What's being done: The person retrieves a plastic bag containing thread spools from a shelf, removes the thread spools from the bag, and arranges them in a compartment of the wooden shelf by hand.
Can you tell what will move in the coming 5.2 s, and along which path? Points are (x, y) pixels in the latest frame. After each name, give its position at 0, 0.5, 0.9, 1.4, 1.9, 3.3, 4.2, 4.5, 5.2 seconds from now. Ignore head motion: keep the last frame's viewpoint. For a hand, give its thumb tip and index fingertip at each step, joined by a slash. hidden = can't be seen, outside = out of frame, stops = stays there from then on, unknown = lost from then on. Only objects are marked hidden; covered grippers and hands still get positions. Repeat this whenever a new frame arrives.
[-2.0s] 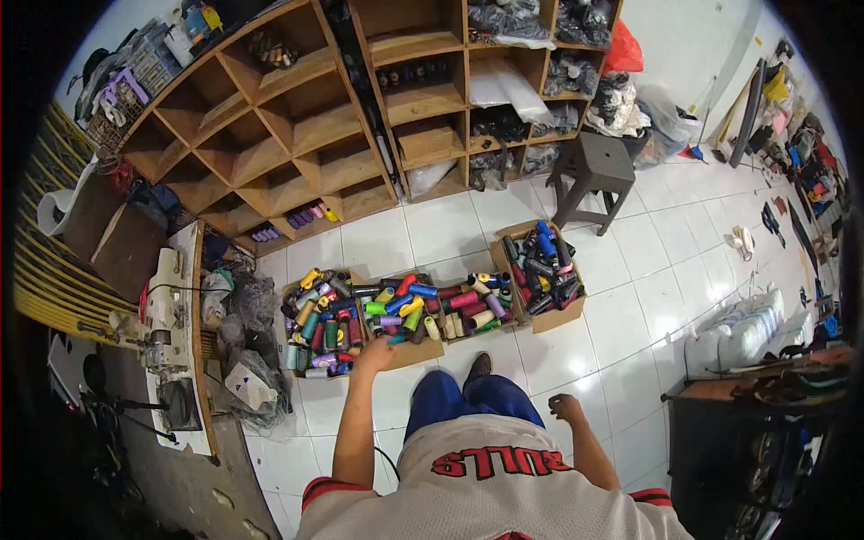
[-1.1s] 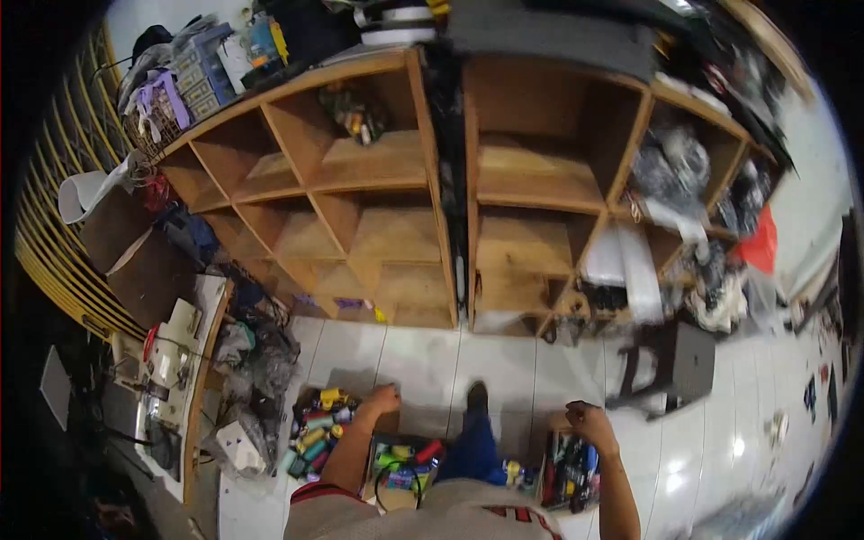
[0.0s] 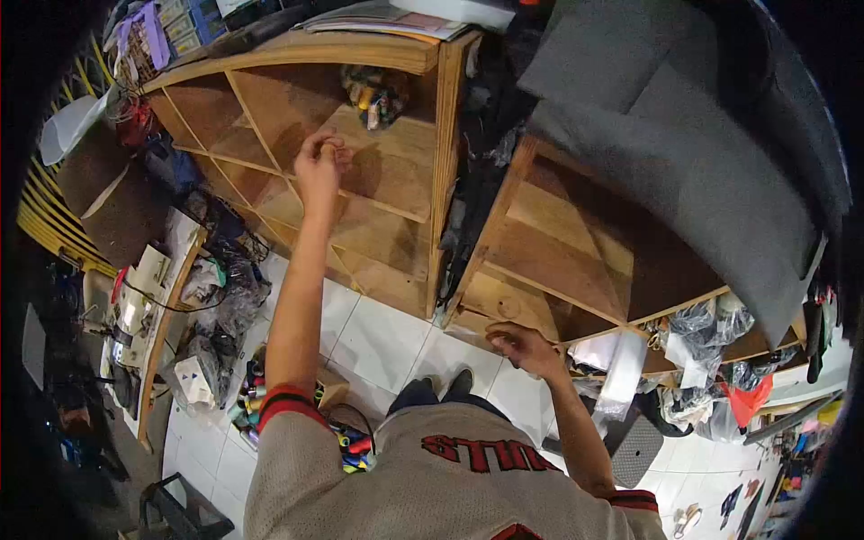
clear plastic bag of thread spools: (374, 94) (374, 94) (374, 94) (352, 93) (336, 92) (355, 299) (519, 380) (510, 386) (517, 351)
yellow thread spool: hidden hidden hidden hidden hidden hidden (536, 384) (528, 390) (557, 182)
left hand: (330, 141)/(333, 132) (308, 165)/(312, 154) (286, 173)/(289, 161) (321, 138)/(318, 129) (330, 94)/(310, 79) (313, 244)/(322, 241) (524, 339)/(528, 351) (531, 347)/(534, 356) (498, 317)/(507, 328)
right hand: (496, 340)/(492, 329) (342, 116)/(357, 94) (346, 54)/(360, 39) (337, 56)/(349, 45) (316, 56)/(325, 50) (401, 261)/(384, 253) (585, 369)/(581, 350) (548, 397)/(536, 383) (557, 192)/(560, 184)

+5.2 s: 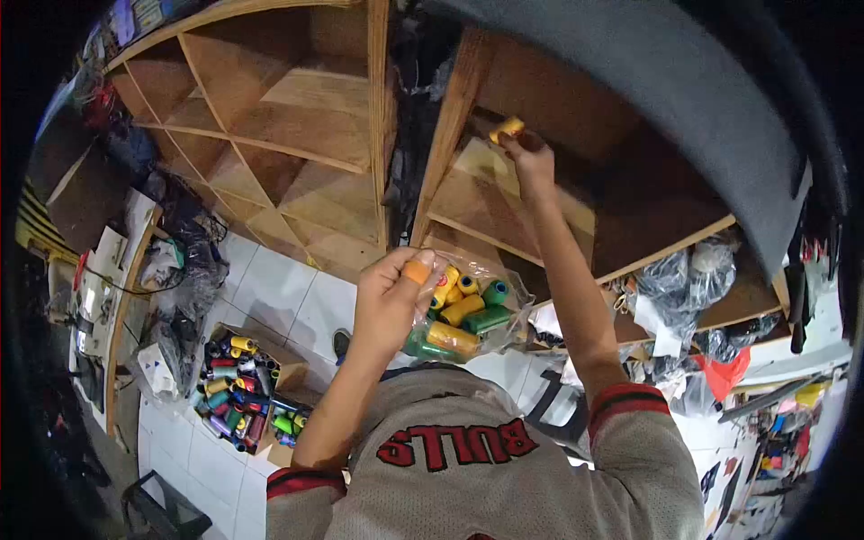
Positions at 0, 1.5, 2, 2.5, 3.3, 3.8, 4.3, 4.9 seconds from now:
clear plastic bag of thread spools: (462, 305) (453, 301) (442, 317) (449, 300) (470, 272) (457, 279) (457, 286) (447, 265)
yellow thread spool: (506, 130) (480, 100) stops
green thread spool: (486, 320) (486, 320) (469, 312) (508, 135) (485, 107) (489, 101) stops
yellow thread spool: hidden hidden hidden hidden hidden hidden (444, 271) (479, 201)
left hand: (426, 252)/(440, 268) (410, 259)/(423, 276) (411, 260)/(422, 281) (408, 253)/(421, 273) (420, 233)/(438, 250) (403, 237)/(421, 253) (422, 227)/(434, 244) (404, 219)/(418, 238)
right hand: (505, 137)/(510, 132) (494, 250)/(483, 247) (477, 326)/(460, 305) (521, 134)/(522, 128) (507, 113)/(511, 109) (518, 107)/(516, 107) (457, 274)/(441, 257) (491, 208)/(488, 178)

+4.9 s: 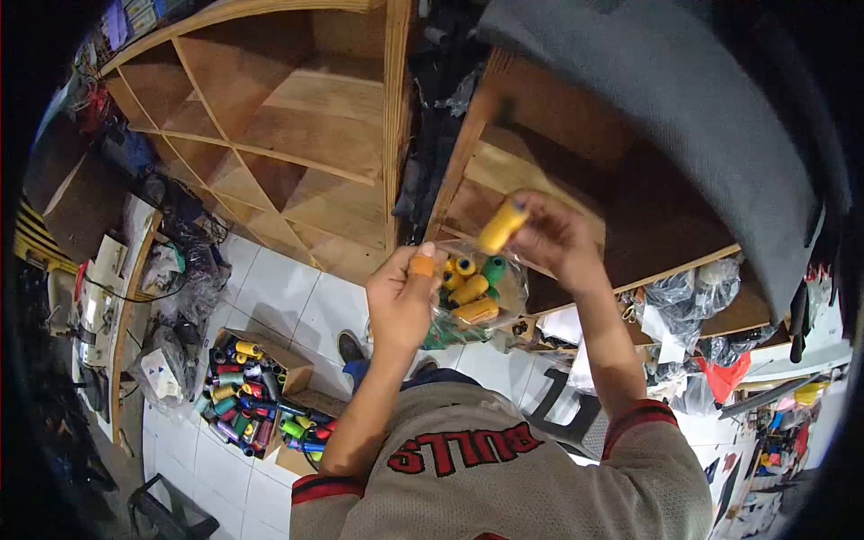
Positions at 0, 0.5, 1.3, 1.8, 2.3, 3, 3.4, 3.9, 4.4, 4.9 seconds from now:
clear plastic bag of thread spools: (473, 294) (460, 291) (452, 287) (460, 317) (472, 296) (428, 303) (421, 299) (446, 300) (460, 308) (451, 296)
yellow thread spool: (502, 225) (519, 115) stops
yellow thread spool: (475, 310) (475, 310) (475, 310) (475, 321) (518, 226) (518, 117) (517, 117) (522, 123) stops
yellow thread spool with red label: hidden hidden hidden hidden (409, 299) (409, 299) (409, 299) (409, 299) (469, 300) (550, 139)
left hand: (428, 248)/(442, 266) (417, 250)/(432, 268) (399, 247)/(417, 265) (430, 253)/(444, 270) (426, 248)/(438, 266) (379, 271)/(396, 281) (368, 272)/(385, 281) (410, 256)/(425, 270) (435, 257)/(448, 274) (418, 256)/(429, 270)
right hand: (516, 235)/(512, 202) (519, 113)/(522, 108) (507, 129)/(506, 126) (484, 304)/(454, 296) (525, 241)/(514, 220) (522, 116)/(523, 114) (525, 119)/(527, 116) (469, 268)/(456, 255) (486, 310)/(464, 284) (554, 140)/(552, 138)

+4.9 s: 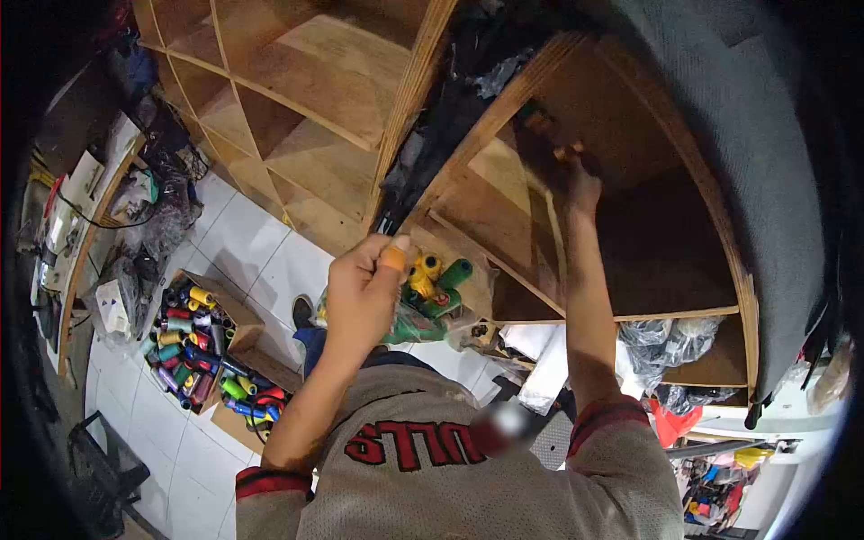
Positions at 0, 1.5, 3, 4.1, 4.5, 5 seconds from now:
clear plastic bag of thread spools: (432, 294) (430, 293) (430, 297) (416, 302) (424, 295) (454, 283)
yellow thread spool with red label: (568, 151) (552, 135) stops
yellow thread spool: (423, 283) (430, 268) (562, 141) stops
yellow thread spool: hidden hidden (420, 283) (424, 272) (425, 269) (527, 208)
left hand: (405, 241)/(412, 259) (418, 235)/(421, 260) (405, 246)/(411, 266) (413, 239)/(410, 261) (418, 240)/(416, 266) (426, 244)/(428, 262)
right hand: (570, 153)/(568, 150) (460, 266)/(448, 252) (547, 134)/(552, 132) (424, 259)/(427, 253) (440, 272)/(437, 259) (557, 208)/(547, 190)

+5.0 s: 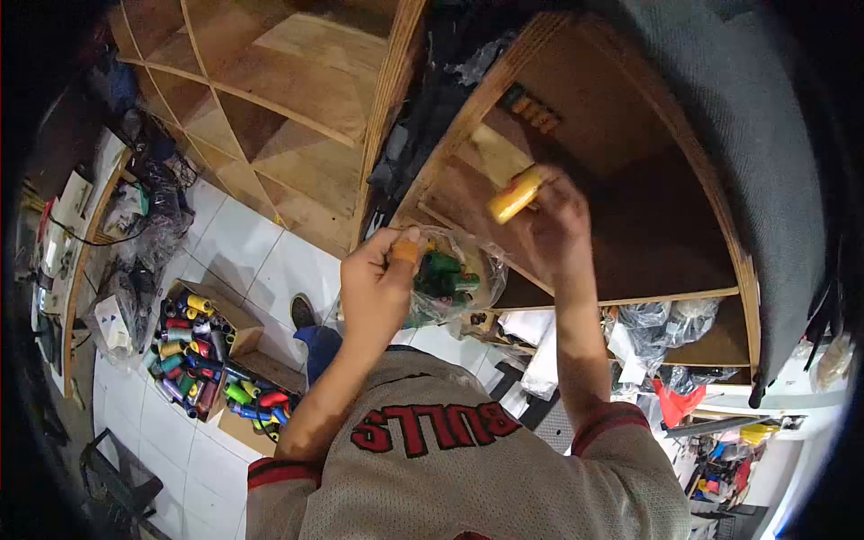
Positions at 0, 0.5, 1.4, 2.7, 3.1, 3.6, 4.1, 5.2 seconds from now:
clear plastic bag of thread spools: (445, 277) (446, 286) (430, 283) (429, 284) (417, 277) (423, 285) (414, 299) (432, 286)
yellow thread spool: (516, 196) (562, 132) stops
green thread spool: hidden hidden (436, 265) (575, 141) stops
yellow thread spool with red label: hidden hidden hidden (400, 260) (400, 260) (400, 260) (422, 252) (583, 159)
left hand: (413, 239)/(418, 258) (417, 247)/(421, 259) (411, 237)/(412, 263) (396, 239)/(402, 262) (384, 236)/(394, 254) (391, 237)/(397, 263) (405, 243)/(403, 269) (405, 237)/(406, 265)
right hand: (547, 194)/(536, 176) (555, 123)/(563, 119) (487, 266)/(469, 258) (571, 130)/(575, 126) (563, 129)/(566, 128) (553, 162)/(540, 160) (412, 253)/(422, 242) (584, 165)/(596, 167)

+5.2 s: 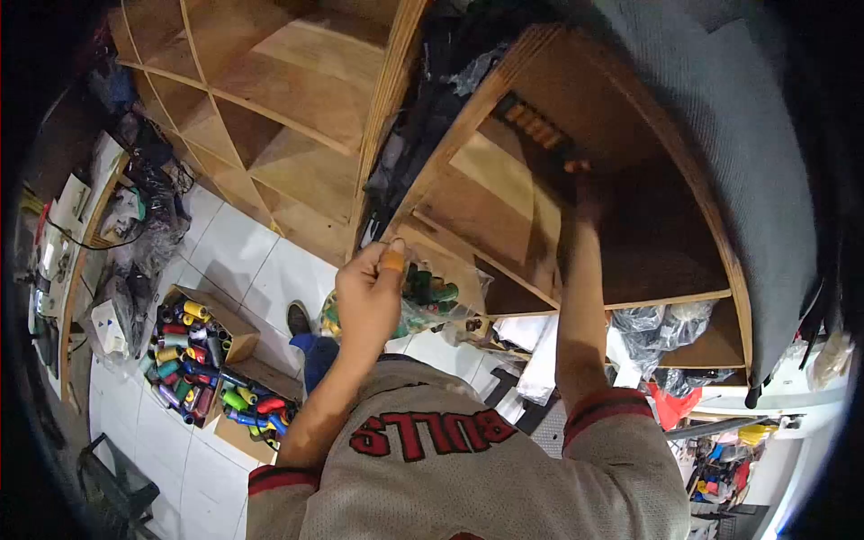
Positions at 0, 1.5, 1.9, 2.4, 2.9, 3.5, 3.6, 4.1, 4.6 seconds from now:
clear plastic bag of thread spools: (427, 293) (450, 354) (462, 345) (470, 332) (454, 342) (447, 344) (449, 343) (447, 343) (463, 314)
green thread spool: hidden (453, 331) (548, 273) (592, 182) (578, 164) stops
green thread spool: hidden hidden hidden hidden hidden hidden hidden (461, 348) (598, 202)
left hand: (400, 245)/(401, 272) (450, 289)/(448, 308) (454, 288)/(439, 309) (457, 292)/(460, 309) (442, 313)/(447, 322) (428, 313)/(432, 322) (428, 311)/(435, 322) (440, 288)/(438, 311) (440, 270)/(443, 298)
right hand: (578, 172)/(589, 174) (476, 342)/(468, 334) (549, 285)/(551, 270) (591, 175)/(599, 168) (578, 155)/(582, 147) (584, 165)/(580, 159) (584, 164)/(576, 156) (460, 354)/(456, 339) (599, 204)/(595, 200)

